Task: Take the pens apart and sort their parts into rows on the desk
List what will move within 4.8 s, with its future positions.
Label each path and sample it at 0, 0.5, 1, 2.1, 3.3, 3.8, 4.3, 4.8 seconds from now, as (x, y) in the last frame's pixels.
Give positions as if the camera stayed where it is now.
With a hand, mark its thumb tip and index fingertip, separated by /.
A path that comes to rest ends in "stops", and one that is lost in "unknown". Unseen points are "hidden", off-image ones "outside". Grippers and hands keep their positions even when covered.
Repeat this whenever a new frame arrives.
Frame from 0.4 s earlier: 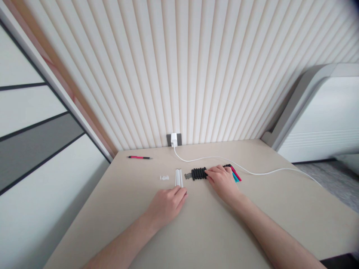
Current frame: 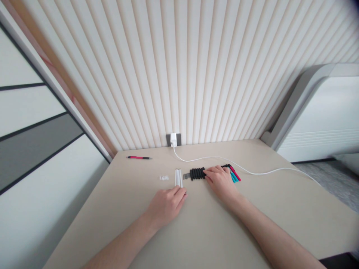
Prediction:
right hand: (208, 176)/(203, 175) (208, 176)/(204, 174) (208, 176)/(204, 177) (192, 197)/(186, 196) (192, 197)/(191, 197) (219, 170)/(217, 173) stops

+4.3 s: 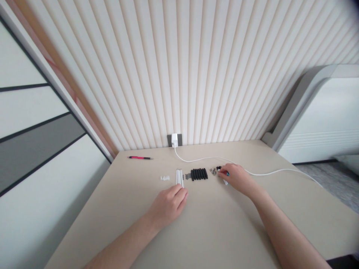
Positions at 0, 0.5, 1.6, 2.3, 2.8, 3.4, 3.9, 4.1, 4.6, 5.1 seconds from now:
red pen barrel with black clicker: hidden hidden (190, 188) (194, 186) (194, 184) (195, 183) (195, 184) (196, 183) (201, 179) (227, 163)
left hand: (185, 195)/(186, 197) (185, 195)/(187, 195) (188, 203)/(196, 196) (188, 201)/(198, 194) (189, 199)/(196, 193) (189, 200)/(195, 196) (188, 199)/(195, 196) (188, 199)/(194, 197) (185, 195)/(191, 193) (158, 177)/(162, 178)
right hand: (220, 173)/(220, 176) (218, 173)/(218, 176) (197, 191)/(194, 187) (198, 181)/(195, 175) (197, 183)/(194, 178) (199, 180)/(196, 176) (199, 179)/(197, 175) (199, 177)/(198, 173) (204, 173)/(201, 169) (225, 163)/(221, 161)

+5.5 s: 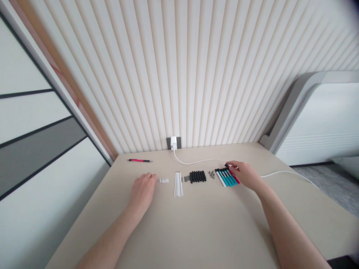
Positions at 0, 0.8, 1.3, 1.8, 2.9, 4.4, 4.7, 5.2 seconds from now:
red pen barrel with black clicker: (231, 168) (236, 168) (237, 172) (237, 174) stops
left hand: (151, 181)/(154, 183) (152, 181)/(157, 182) (153, 181)/(158, 182) (151, 181)/(158, 176) (156, 183)/(162, 183) (180, 194)/(183, 192) (183, 196)/(186, 188) (184, 197)/(187, 187)
right hand: (231, 167)/(226, 165) (238, 168)/(231, 164) (239, 169)/(238, 173) (236, 170)/(236, 175) (233, 170)/(234, 174) (194, 184)/(190, 179) stops

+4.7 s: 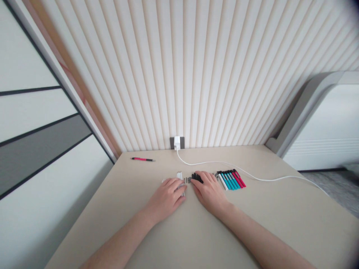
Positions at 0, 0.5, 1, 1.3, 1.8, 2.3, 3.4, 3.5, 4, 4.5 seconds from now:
red click pen: (143, 159) (143, 159) (143, 159) (143, 159) (140, 159) (140, 163) (185, 197) stops
black pen grip: (150, 160) (150, 160) (150, 160) (150, 160) (150, 162) (150, 165) (192, 197) stops
left hand: (185, 197)/(188, 189) (186, 198)/(189, 188) (185, 197)/(188, 189) (172, 183)/(176, 175) (149, 167)/(153, 159) (150, 166)/(152, 165) (191, 201)/(190, 199) (191, 201)/(190, 199) (188, 196)/(189, 194) (190, 199)/(189, 197)
right hand: (196, 185)/(191, 181) (197, 184)/(192, 180) (197, 183)/(191, 180) (196, 187)/(190, 182) (196, 192)/(190, 189) (199, 191)/(193, 189) (194, 198)/(198, 203) (194, 198)/(198, 203) (197, 193)/(197, 197) (196, 194)/(199, 200)

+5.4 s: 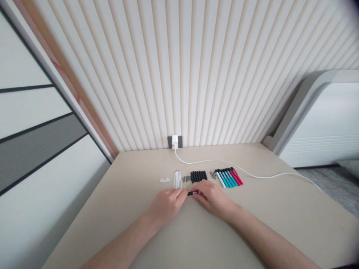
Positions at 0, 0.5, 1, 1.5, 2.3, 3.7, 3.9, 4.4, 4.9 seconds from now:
small metal pen tip: (194, 193) (198, 190) (213, 175) hidden hidden hidden hidden hidden hidden
right hand: (194, 195)/(192, 195) (196, 191)/(193, 192) (216, 176)/(213, 176) (215, 179)/(213, 182) (205, 183)/(201, 181) (195, 196)/(196, 198) (195, 197)/(195, 195) (196, 196)/(195, 196) (196, 195)/(195, 191)

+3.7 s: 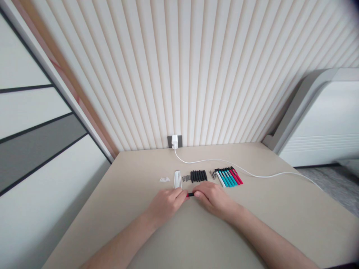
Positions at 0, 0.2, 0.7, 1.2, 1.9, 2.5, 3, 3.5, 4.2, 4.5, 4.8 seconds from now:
red click pen: (186, 195) (186, 195) (186, 195) (185, 194) (185, 191) (181, 188) (178, 190) stops
black pen grip: (191, 194) (193, 194) (191, 194) (193, 192) (192, 189) (204, 177) (211, 173) (211, 176) stops
left hand: (187, 199)/(184, 198) (186, 197)/(185, 197) (187, 197)/(184, 198) (186, 196)/(184, 197) (183, 194)/(184, 193) (179, 191)/(183, 189) (177, 193)/(190, 181) stops
right hand: (195, 195)/(196, 198) (195, 197)/(195, 194) (195, 195)/(195, 196) (196, 195)/(195, 190) (198, 190)/(194, 190) (205, 175)/(203, 175) (212, 171)/(210, 166) (210, 173)/(208, 169) (212, 178)/(210, 177) stops

